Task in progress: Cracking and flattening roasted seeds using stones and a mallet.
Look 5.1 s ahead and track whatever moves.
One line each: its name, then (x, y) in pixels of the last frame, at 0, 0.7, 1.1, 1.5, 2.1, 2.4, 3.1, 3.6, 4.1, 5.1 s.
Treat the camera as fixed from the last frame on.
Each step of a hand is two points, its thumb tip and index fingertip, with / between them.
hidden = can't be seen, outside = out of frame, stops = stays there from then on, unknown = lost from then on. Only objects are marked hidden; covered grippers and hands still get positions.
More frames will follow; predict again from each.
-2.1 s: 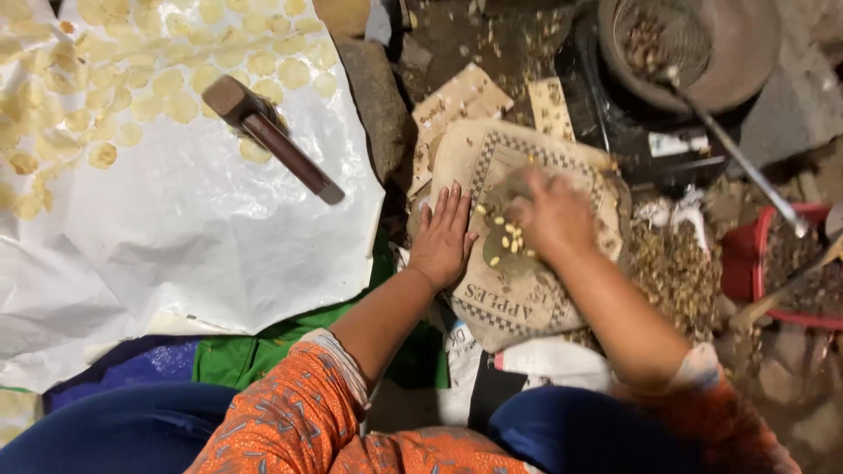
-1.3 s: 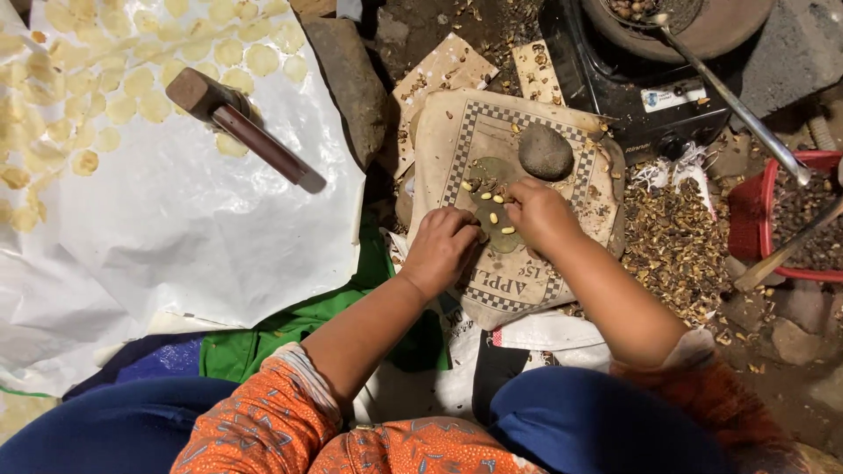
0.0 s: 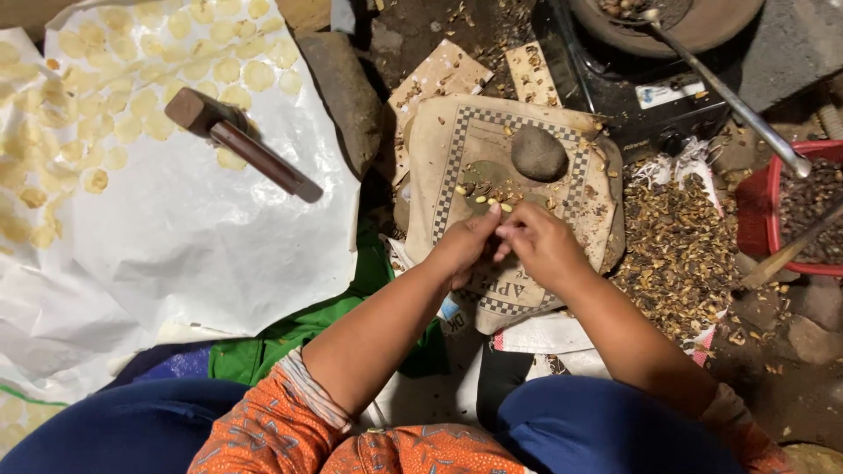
mallet with brown handle: (233, 137) (233, 137) (233, 137) (233, 137) (233, 137) (233, 137) (233, 137) (233, 137) (242, 153) (155, 137)
handful of pale shelled kernels: (490, 201) (490, 201) (490, 201) (482, 208) (501, 217) (451, 218) (426, 223) (349, 180) hidden hidden
left hand: (499, 210)/(512, 236) (469, 246)/(476, 244) (419, 194)/(419, 216) (423, 192)/(435, 202) (462, 204)/(461, 193) (447, 197)/(454, 200) (426, 197)/(442, 200) (392, 132)/(398, 154) (194, 168)/(193, 164) (171, 173)/(157, 167)
right hand: (502, 230)/(507, 229) (515, 233)/(520, 245) (500, 211)/(508, 201) (495, 214)/(494, 203) (491, 226)/(494, 217) (494, 210)/(492, 199) (483, 249)/(478, 236) (397, 179)/(396, 149) (265, 160)/(282, 131) (189, 139)/(215, 122)

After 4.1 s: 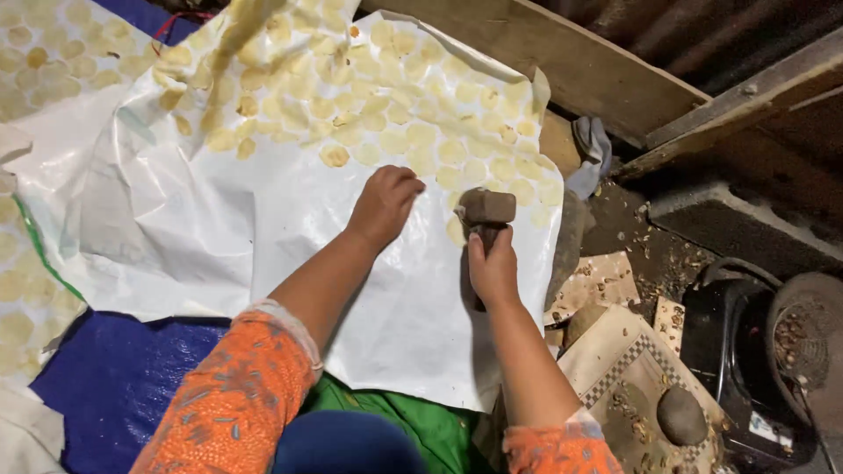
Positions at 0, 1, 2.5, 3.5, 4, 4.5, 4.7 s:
mallet with brown handle: (485, 230) (444, 169) (430, 165) (399, 99) (398, 146) (408, 128) (392, 157)
left hand: (415, 190)/(417, 186) (390, 174)/(386, 162) (374, 173)/(375, 163) (379, 164)/(380, 137) (375, 181)/(364, 163) (357, 174)/(351, 165) (355, 177)/(353, 172)
right hand: (470, 232)/(495, 221) (442, 176)/(467, 179) (433, 176)/(458, 172) (422, 114)/(438, 126) (404, 152)/(432, 160) (416, 146)/(443, 151) (402, 164)/(428, 162)

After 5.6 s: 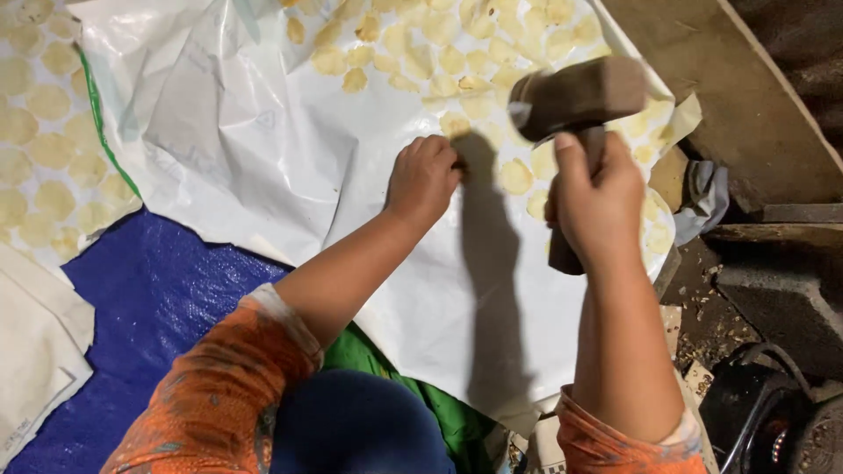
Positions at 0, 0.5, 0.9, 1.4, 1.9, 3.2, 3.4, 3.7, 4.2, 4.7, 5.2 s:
mallet with brown handle: (577, 136) (511, 173) (508, 173) (523, 313) (540, 314) (584, 258) (652, 283) (550, 264) (551, 245) (671, 235) (557, 225)
left hand: (451, 176)/(454, 165) (440, 163)/(440, 158) (447, 165)/(438, 162) (467, 212)/(460, 207) (485, 236)/(498, 230) (507, 242)/(526, 225) (517, 247)/(538, 228) (481, 230)/(501, 218) (441, 230)/(460, 219) (483, 217)/(497, 190) (452, 205)/(470, 190)
right hand: (560, 144)/(567, 162) (493, 177)/(509, 188) (492, 172)/(517, 178) (512, 314)/(537, 300) (528, 322)/(552, 312) (581, 260)/(581, 275) (606, 291)/(599, 295) (543, 268)/(558, 276) (538, 247)/(553, 260) (614, 246)/(614, 255) (542, 224)/(552, 241)

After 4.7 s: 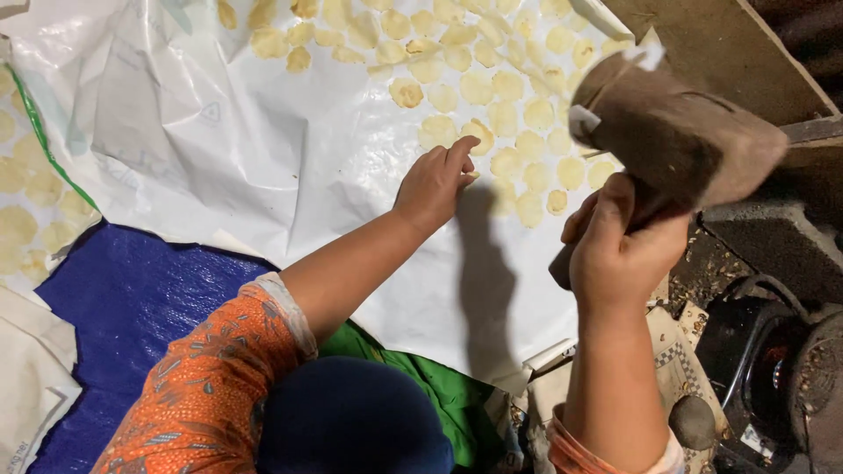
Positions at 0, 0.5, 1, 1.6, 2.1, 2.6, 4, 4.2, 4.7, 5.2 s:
mallet with brown handle: (652, 165) (540, 174) (537, 166) (503, 178) (574, 256) (570, 231) stops
handful of roasted seeds: hidden hidden hidden hidden hidden hidden (718, 363) (726, 372) (748, 398) (570, 398)
left hand: (463, 176)/(473, 145) (429, 167)/(446, 149) (430, 169)/(447, 153) (428, 171)/(440, 164) (431, 180)/(442, 176) (378, 240)/(400, 207) (417, 337)/(428, 326) (407, 331)/(416, 320) (594, 401)/(589, 386) (582, 384)/(578, 395)
right hand: (589, 184)/(592, 194) (520, 173)/(534, 190) (513, 168)/(534, 178) (490, 188)/(509, 197) (559, 255)/(572, 266) (706, 404)/(702, 394) (726, 361)/(733, 377) (723, 355)/(726, 363) (760, 389)/(752, 390) (635, 438)/(627, 430)

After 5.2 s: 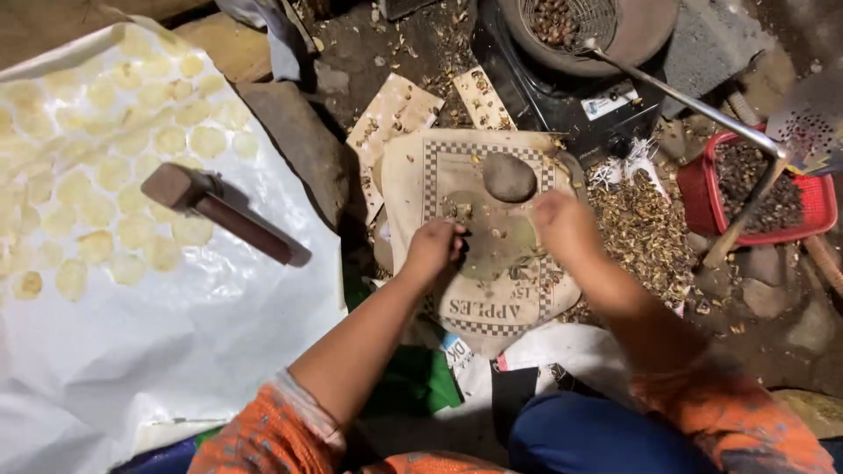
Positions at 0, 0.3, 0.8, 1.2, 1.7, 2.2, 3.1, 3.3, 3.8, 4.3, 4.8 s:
round grey stone: (508, 176) (483, 175) (508, 242) (482, 247) (485, 232) (483, 258) (483, 225) (472, 234) (454, 229) (452, 229) (451, 223)
handful of roasted seeds: (460, 242) (454, 241) (443, 240) (440, 237) (437, 233) (449, 223) (431, 236) hidden hidden hidden hidden
left hand: (452, 223)/(465, 231) (462, 252)/(469, 237) (448, 247)/(441, 236) (446, 249)/(441, 226) (437, 241)/(432, 225) (447, 231)/(444, 219) (431, 245)/(428, 230) (430, 243)/(427, 231) (424, 251)/(418, 226) (427, 239)/(424, 227) (417, 252)/(419, 225)
right hand: (534, 203)/(531, 201) (476, 205)/(469, 165) (501, 248)/(515, 215) (477, 259)/(475, 228) (476, 238)/(484, 207) (477, 269)/(484, 238) (474, 229)/(488, 200) (464, 247)/(468, 215) (452, 240)/(457, 203) (449, 243)/(451, 211) (447, 239)/(448, 205)

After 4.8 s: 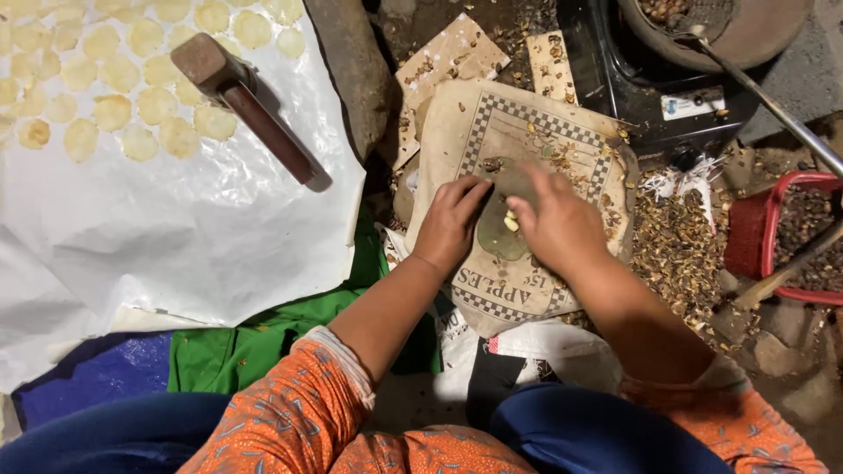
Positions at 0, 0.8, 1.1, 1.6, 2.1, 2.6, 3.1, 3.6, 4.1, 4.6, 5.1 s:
round grey stone: (519, 186) (519, 189) (489, 185) (504, 180) (498, 170) (533, 160) (569, 147) stops
handful of roasted seeds: hidden hidden (470, 199) (475, 182) (493, 198) (510, 214) stops
left hand: (473, 207)/(485, 179) (464, 214)/(466, 195) (463, 215)/(466, 200) (470, 189)/(470, 160) (487, 233)/(448, 177) (486, 243)/(451, 185) (542, 386)/(544, 386) (497, 267)/(492, 266) (487, 308)/(479, 312) (492, 203)/(493, 186) (482, 198)/(483, 185)
right hand: (512, 201)/(522, 166) (512, 208)/(521, 173) (485, 204)/(488, 168) (496, 199)/(502, 164) (489, 180)/(501, 145) (523, 183)/(522, 145) (525, 213)/(525, 204) (544, 196)/(545, 191) (536, 229)/(539, 208) (527, 218)/(528, 210) (525, 209)/(542, 183)

